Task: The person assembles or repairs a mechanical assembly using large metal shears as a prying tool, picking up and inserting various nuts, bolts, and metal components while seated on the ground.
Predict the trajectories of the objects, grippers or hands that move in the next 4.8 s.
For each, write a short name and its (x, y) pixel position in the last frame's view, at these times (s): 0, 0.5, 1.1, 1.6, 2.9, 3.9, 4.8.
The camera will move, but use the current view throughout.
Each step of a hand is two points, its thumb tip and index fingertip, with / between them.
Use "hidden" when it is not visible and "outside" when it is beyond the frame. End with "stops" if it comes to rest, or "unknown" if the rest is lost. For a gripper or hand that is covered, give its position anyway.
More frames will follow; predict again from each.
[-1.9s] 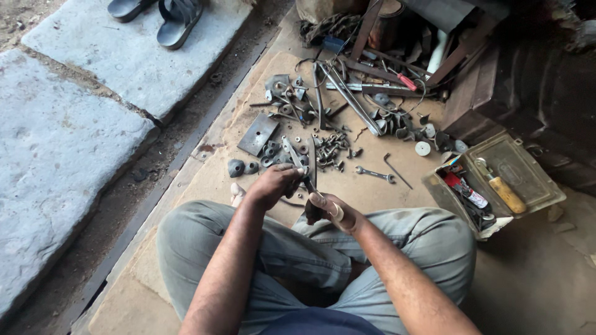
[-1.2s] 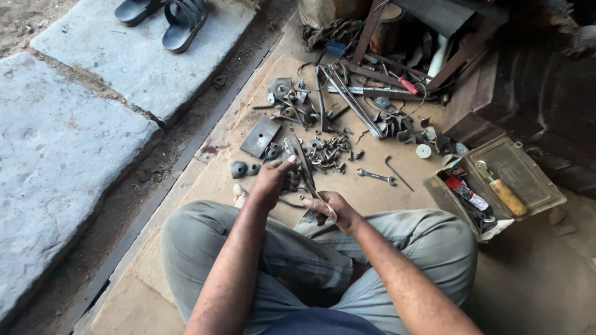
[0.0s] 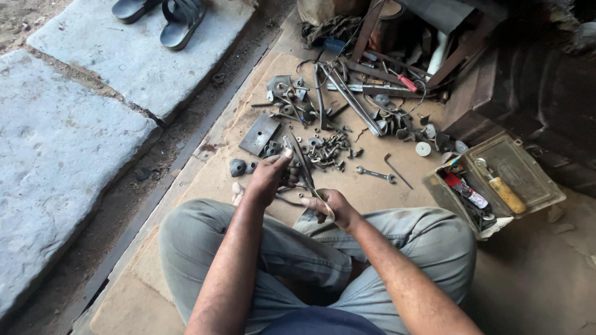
large metal shears with brass handles: (307, 180) (310, 185) (309, 178) (308, 183) (306, 180) (303, 180) (369, 143)
small round sheet-metal washer: (291, 155) (301, 169) (294, 159) hidden hidden hidden hidden
left hand: (289, 152)/(293, 163) (302, 168)/(301, 177) (294, 158)/(296, 163) (300, 171)/(296, 169) (298, 169)/(293, 165) (296, 176)/(293, 171) (308, 172)/(302, 171)
right hand: (305, 201)/(312, 208) (307, 204)/(309, 210) (307, 200)/(313, 208) (305, 199)/(308, 210) (303, 202)/(311, 210) (299, 200)/(308, 211) (362, 160)/(370, 172)

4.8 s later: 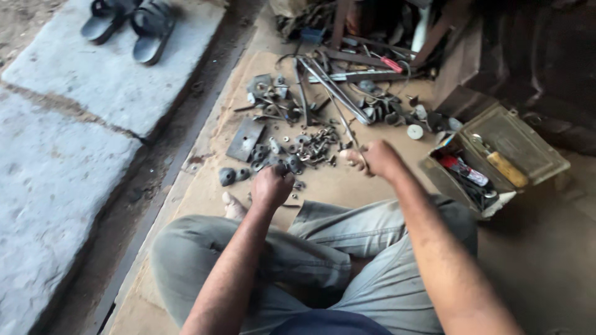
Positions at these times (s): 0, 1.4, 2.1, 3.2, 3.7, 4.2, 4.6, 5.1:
large metal shears with brass handles: (350, 136) (467, 83) (355, 134) (284, 191) (285, 191) (287, 187) (293, 189) (287, 186)
small round sheet-metal washer: hidden (396, 135) (289, 162) (277, 169) (278, 174) (273, 171) (285, 178) (272, 173)
left hand: (291, 175)/(286, 174) (391, 136)/(385, 129) (284, 166)/(281, 155) (272, 171)/(274, 173) (274, 173)/(276, 173) (270, 172)/(272, 173) (279, 175)/(281, 182) (268, 171)/(271, 176)
right hand: (344, 155)/(356, 165) (446, 97)/(445, 111) (350, 155)/(365, 145) (288, 206)/(288, 220) (287, 206)/(288, 218) (286, 210)/(291, 218) (288, 206)/(290, 217) (289, 214)/(293, 219)

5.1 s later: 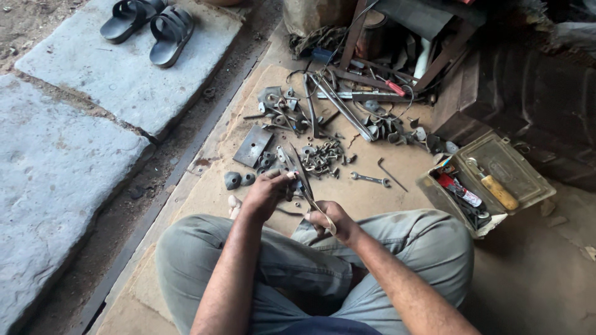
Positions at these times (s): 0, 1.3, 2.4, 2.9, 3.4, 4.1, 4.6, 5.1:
small round sheet-metal washer: (294, 176) (297, 178) (301, 176) (295, 170) (306, 177) (303, 181) (295, 178) (296, 171)
left hand: (290, 174)/(293, 179) (295, 177)/(297, 183) (300, 175)/(299, 185) (292, 169)/(298, 177) (303, 175)/(305, 187) (301, 179)/(303, 188) (293, 177)/(292, 186) (293, 175)/(298, 177)

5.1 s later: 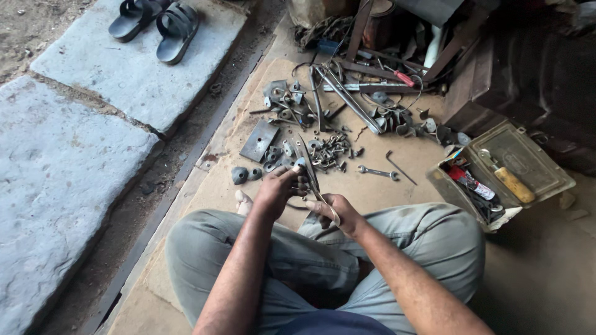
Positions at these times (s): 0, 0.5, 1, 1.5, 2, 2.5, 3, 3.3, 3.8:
small round sheet-metal washer: (300, 164) (307, 173) (297, 171) (302, 178) (294, 170) hidden hidden hidden hidden
left hand: (296, 168)/(302, 170) (299, 185)/(307, 183) (294, 174)/(296, 177) (299, 179)/(302, 184) (293, 169)/(296, 174) (307, 177)/(301, 177) (304, 182)/(297, 181) (296, 179)/(295, 172) (304, 187)/(299, 183)

